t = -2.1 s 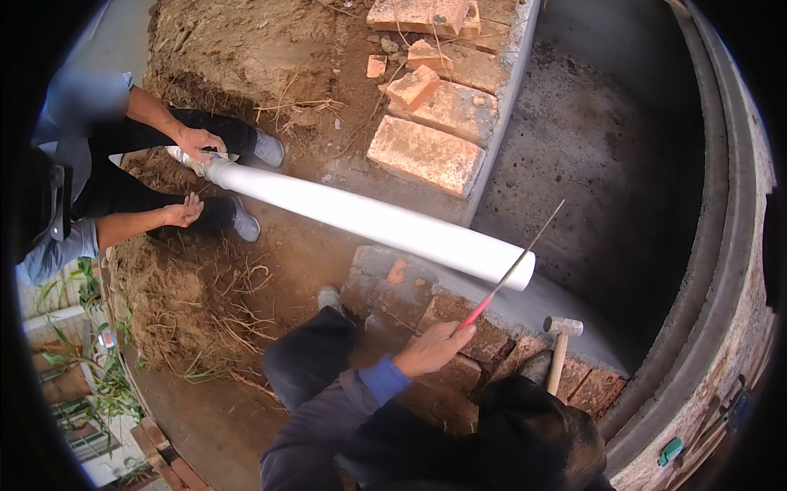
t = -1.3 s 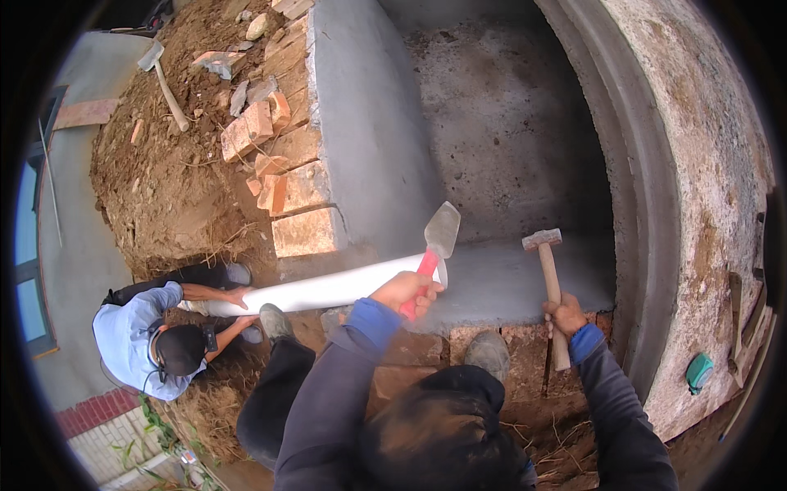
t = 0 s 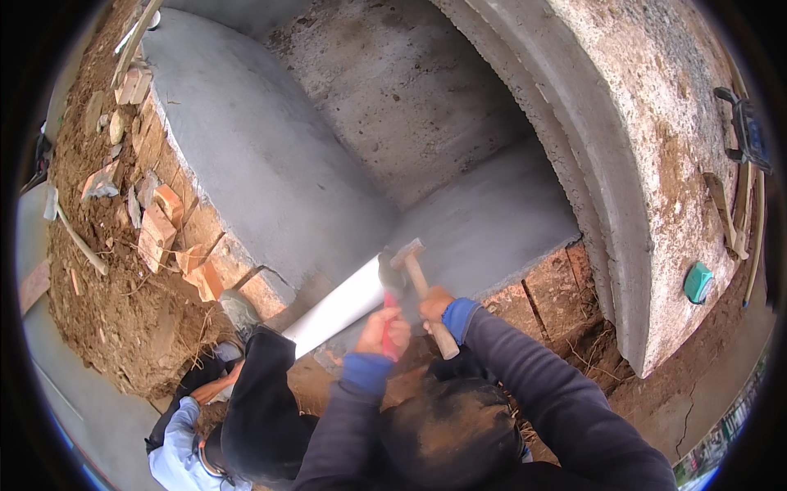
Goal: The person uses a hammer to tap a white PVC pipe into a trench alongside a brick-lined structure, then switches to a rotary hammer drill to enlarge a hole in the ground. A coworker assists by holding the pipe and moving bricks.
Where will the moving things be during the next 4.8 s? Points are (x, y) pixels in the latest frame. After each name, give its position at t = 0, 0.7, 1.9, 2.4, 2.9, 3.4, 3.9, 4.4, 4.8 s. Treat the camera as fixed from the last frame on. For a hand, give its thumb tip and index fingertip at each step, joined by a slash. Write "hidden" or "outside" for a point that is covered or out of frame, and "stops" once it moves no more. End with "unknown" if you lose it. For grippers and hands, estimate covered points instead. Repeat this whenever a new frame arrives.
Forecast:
wooden-handled hammer: (422, 288) (463, 255) (501, 215) (485, 220) (488, 225) (473, 248) (443, 268) (425, 275) (498, 240)
left hand: (400, 311)/(393, 318) (404, 314)/(390, 323) (414, 323)/(400, 332) (410, 321)/(397, 330) (420, 326)/(405, 332) (421, 329)/(405, 335) (422, 331)/(407, 337) (416, 323)/(400, 331) (409, 338)/(396, 344)
right hand: (419, 312)/(424, 315) (464, 270)/(469, 275) (478, 234)/(481, 243) (468, 236)/(470, 239) (475, 238)/(479, 242) (470, 253)/(473, 257) (440, 266)/(445, 273) (439, 278)/(444, 281) (482, 256)/(483, 263)

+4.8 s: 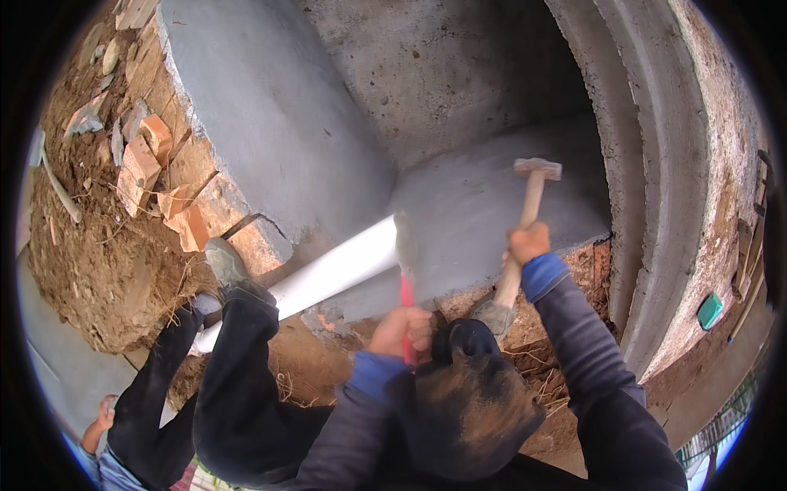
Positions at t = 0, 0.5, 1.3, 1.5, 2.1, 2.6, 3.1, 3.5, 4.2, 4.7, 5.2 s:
wooden-handled hammer: (528, 221) (471, 252) (494, 214) (521, 198) (627, 262) (461, 484) (303, 440) (269, 466) (164, 421) stops
red-handled brick trowel: (406, 281) (403, 284) (405, 307) (377, 324) (272, 375) outside outside outside outside stops
left hand: (424, 314)/(408, 319) (426, 315)/(410, 322) (428, 338)/(417, 345) (415, 357)/(412, 362) (340, 379)/(343, 380) outside outside outside (217, 481)/(220, 477) (165, 444)/(169, 437) (330, 486)/(335, 483)
right hand: (509, 235)/(508, 242) (489, 262)/(494, 265) (488, 249)/(492, 251) (522, 238)/(524, 234) (619, 303)/(621, 290) outside outside outside outside outside outside

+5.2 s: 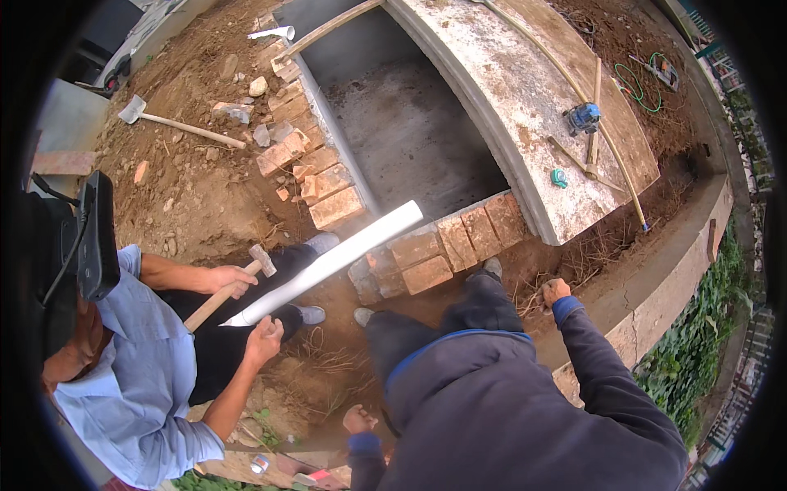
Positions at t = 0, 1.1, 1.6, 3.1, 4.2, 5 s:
left hand: (354, 406)/(359, 405) (441, 324)/(442, 325) (510, 342)/(511, 339) (579, 329)/(581, 328) (562, 285)/(564, 286) (579, 259)/(574, 261)
right hand: (540, 284)/(536, 293) (599, 338)/(601, 339) (627, 280)/(625, 279) (651, 206)/(649, 210) (669, 283)/(667, 287) (672, 234)/(671, 240)

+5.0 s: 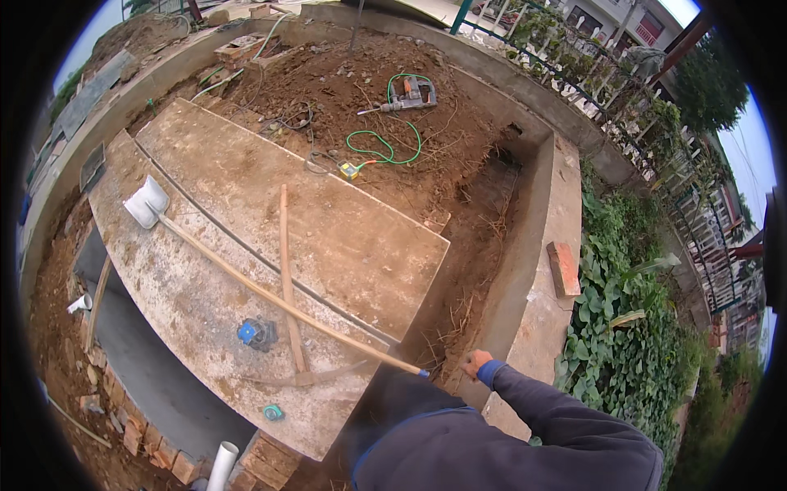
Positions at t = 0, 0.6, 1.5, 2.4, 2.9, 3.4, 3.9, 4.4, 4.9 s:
left hand: (328, 482)/(323, 487) (327, 414)/(318, 417) (335, 443)/(327, 444) (334, 426)/(334, 427) (412, 428)/(412, 432) (428, 415)/(429, 414) (417, 425)/(422, 423) (434, 425)/(439, 427) (500, 386)/(504, 388)
right hand: (462, 366)/(465, 372) (467, 349)/(468, 356) (485, 395)/(486, 400) (508, 360)/(510, 365) (494, 284)/(491, 287) (487, 275)/(481, 268) (477, 284)/(476, 279) (468, 271)/(469, 268) (444, 244)/(442, 244)

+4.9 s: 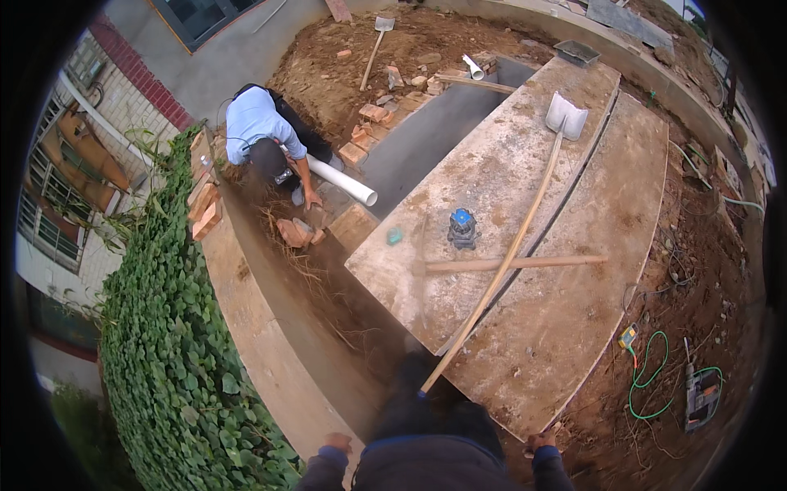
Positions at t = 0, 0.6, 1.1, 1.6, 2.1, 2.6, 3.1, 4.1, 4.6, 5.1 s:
left hand: (350, 439)/(346, 441) (387, 406)/(386, 409) (409, 377)/(405, 385) (437, 353)/(428, 361) (443, 359)/(439, 366) (519, 400)/(511, 407) (520, 378)/(514, 382) (607, 490)/(608, 490) (619, 471)/(619, 472) (635, 450)/(633, 452)
right hand: (527, 437)/(528, 436) (533, 469)/(528, 468) outside outside outside outside outside outside outside outside

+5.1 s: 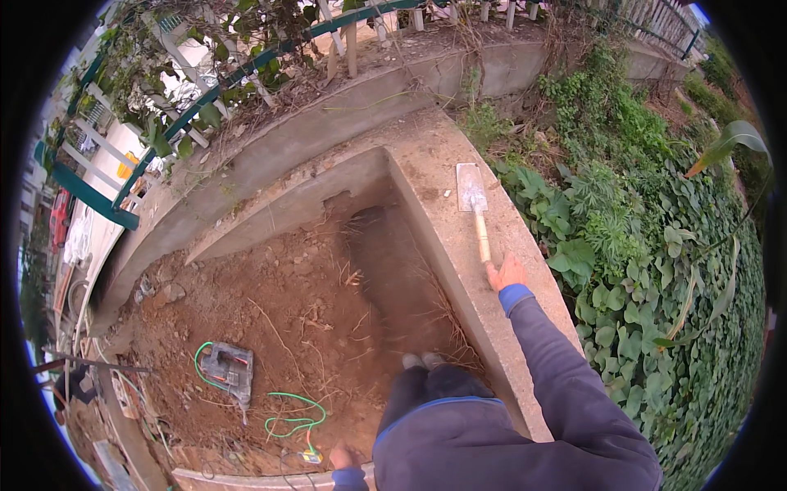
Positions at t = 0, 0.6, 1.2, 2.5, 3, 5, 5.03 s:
wooden-handled flat trowel: (476, 206) (389, 262) (377, 212) (376, 216) (377, 235) (374, 219) (373, 216)
left hand: (340, 441)/(346, 448) (326, 398)/(327, 401) (315, 314)/(295, 306) stops
right hand: (489, 267)/(504, 260) (411, 294)/(420, 295) (386, 224)/(388, 223) (388, 222)/(385, 216) (395, 242)/(391, 234) (384, 224)/(385, 222) (384, 223)/(385, 220)

